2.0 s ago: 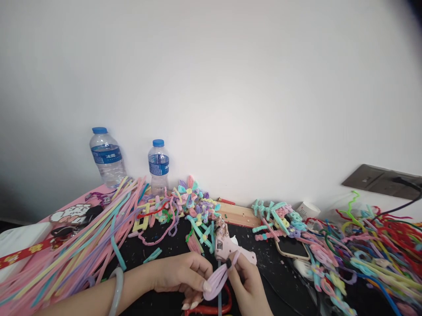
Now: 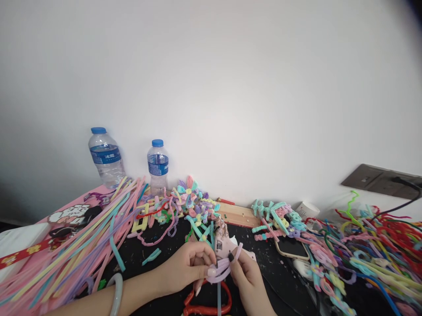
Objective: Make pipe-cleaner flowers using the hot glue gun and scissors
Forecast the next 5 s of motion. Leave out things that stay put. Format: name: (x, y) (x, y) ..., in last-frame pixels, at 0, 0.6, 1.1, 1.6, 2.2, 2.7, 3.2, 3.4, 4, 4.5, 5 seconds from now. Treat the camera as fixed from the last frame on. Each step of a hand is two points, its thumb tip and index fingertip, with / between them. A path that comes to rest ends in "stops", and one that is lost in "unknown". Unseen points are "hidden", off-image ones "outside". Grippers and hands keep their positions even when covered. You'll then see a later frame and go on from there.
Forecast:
lilac pipe-cleaner petal: (220, 269) (219, 261) (219, 260) (220, 259) (220, 258) (220, 258) (219, 257) (219, 256) stops
left hand: (219, 271)/(214, 267) (212, 267)/(215, 262) (214, 265)/(214, 258) (214, 261)/(213, 258) (214, 257)/(212, 259) (213, 252)/(211, 259) (213, 250)/(210, 257) (214, 263)/(213, 256) (207, 254)/(215, 253) (210, 254)/(212, 254) (212, 248)/(210, 248)
right hand: (230, 255)/(224, 265) (231, 254)/(231, 270) (232, 254)/(231, 269) (231, 254)/(229, 268) (230, 255)/(230, 269) (230, 255)/(232, 272) (231, 255)/(225, 260) (232, 253)/(230, 259) (232, 253)/(231, 263) (233, 252)/(232, 263) (228, 252)/(233, 268)

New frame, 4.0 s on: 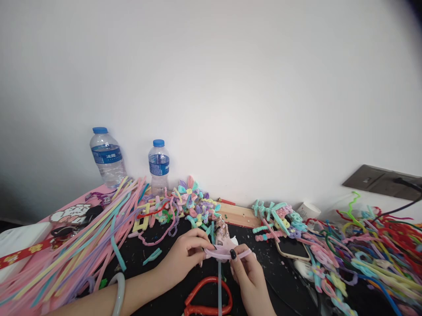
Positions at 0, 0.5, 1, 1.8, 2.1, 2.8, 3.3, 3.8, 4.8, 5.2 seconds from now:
lilac pipe-cleaner petal: (220, 255) (219, 255) (218, 255) (215, 256) (214, 254) (212, 251) (211, 250) (212, 252) (210, 252) (209, 254)
left hand: (208, 254)/(216, 253) (211, 254)/(213, 254) (213, 248)/(210, 248) (213, 248)/(211, 246) (212, 243)/(210, 243) (209, 242)/(209, 242) (209, 241)/(209, 242) (211, 243)/(209, 243) (214, 262)/(218, 252) (216, 261)/(218, 257)
right hand: (232, 253)/(231, 263) (233, 252)/(232, 263) (229, 252)/(234, 269) (228, 253)/(231, 261) (228, 254)/(231, 266) (223, 259)/(227, 273) (220, 259)/(215, 267) (219, 261)/(213, 274) stops

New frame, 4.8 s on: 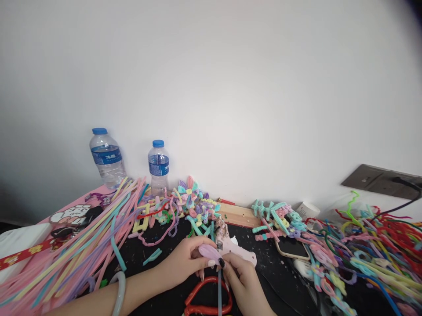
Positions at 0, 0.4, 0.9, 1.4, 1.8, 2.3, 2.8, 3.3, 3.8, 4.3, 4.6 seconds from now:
lilac pipe-cleaner petal: (210, 252) (208, 254) (209, 252) (209, 253) (209, 252) (209, 252) (209, 252) (209, 253) (209, 251) (212, 248) (211, 243)
left hand: (214, 262)/(218, 252) (216, 261)/(218, 257) (216, 260)/(217, 253) (215, 258)/(219, 256) (215, 257)/(218, 252) (214, 257)/(218, 254) (215, 256)/(218, 257) (215, 257)/(219, 260) (216, 256)/(218, 256) (212, 248)/(214, 252) (211, 242)/(213, 246)

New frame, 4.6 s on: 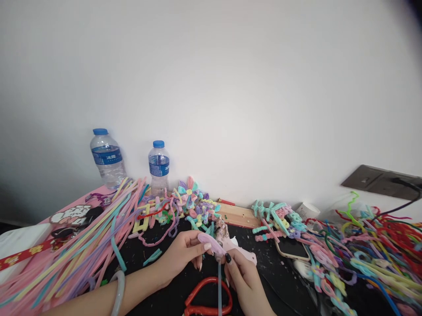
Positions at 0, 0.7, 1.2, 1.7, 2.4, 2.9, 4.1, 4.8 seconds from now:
lilac pipe-cleaner petal: (211, 243) (207, 245) (209, 240) (211, 239) (211, 242) (217, 249) (207, 227) (205, 231)
pink hot glue gun: (229, 245) (229, 245) (229, 245) (229, 245) (229, 245) (229, 245) (230, 246) (238, 253)
short teal pipe-cleaner piece: (212, 229) (212, 229) (212, 229) hidden hidden hidden (218, 238) (224, 244)
left hand: (211, 242)/(213, 247) (216, 258)/(214, 271) (213, 247)/(210, 261) (209, 239)/(210, 225) (208, 234)/(207, 226) (210, 237)/(209, 239) (200, 226)/(199, 229) (202, 230)/(200, 230)
right hand: (227, 256)/(224, 271) (218, 273)/(218, 290) (223, 264)/(218, 278) (224, 260)/(220, 274) (225, 258)/(220, 272) (234, 251)/(229, 265) (237, 256)/(235, 238) (229, 257)/(226, 256)

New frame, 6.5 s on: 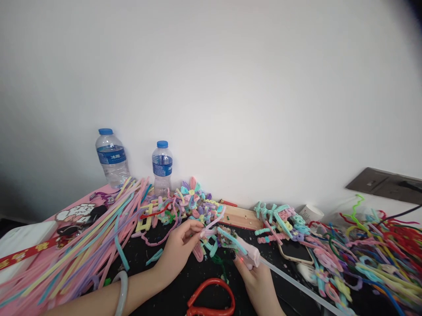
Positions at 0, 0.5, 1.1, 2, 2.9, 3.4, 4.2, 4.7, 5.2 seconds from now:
right hand: (235, 253)/(230, 250) (236, 252)/(230, 240) (236, 250)/(231, 236) (238, 250)/(232, 240) (235, 251)/(229, 240) (235, 252)/(229, 239) (234, 254)/(228, 244) (234, 255)/(227, 249) (237, 254)/(233, 257)

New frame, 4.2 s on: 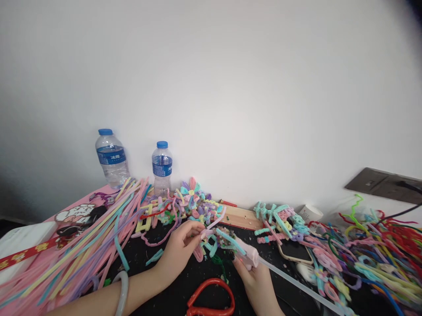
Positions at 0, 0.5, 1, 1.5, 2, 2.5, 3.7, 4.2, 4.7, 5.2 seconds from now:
lilac pipe-cleaner petal: (208, 232) (208, 233) (208, 230) (206, 225) (206, 225) (218, 241) (215, 232) (216, 234) (217, 236) (217, 237)
pink hot glue gun: (244, 252) (244, 253) (246, 252) (233, 250) (227, 253) (226, 256) (230, 256) stops
short teal pipe-cleaner piece: (231, 241) (230, 242) (233, 242) (219, 240) (215, 238) hidden (242, 237) (250, 235) (246, 241) (246, 225)
left hand: (205, 233)/(206, 232) (205, 234)/(207, 232) (204, 232)/(204, 229) (200, 227)/(200, 224) (199, 227)/(198, 222) (211, 241)/(209, 237) (206, 233)/(204, 226) (207, 234)/(207, 227) (208, 237)/(207, 230) (208, 237)/(207, 230)
right hand: (234, 254)/(228, 244) (233, 255)/(227, 249) (236, 255)/(233, 258) (237, 259)/(232, 242) (237, 265)/(231, 243) (232, 260)/(228, 257) (255, 244)/(252, 241) (261, 245)/(252, 233) (257, 248)/(248, 239) (252, 247)/(244, 237)

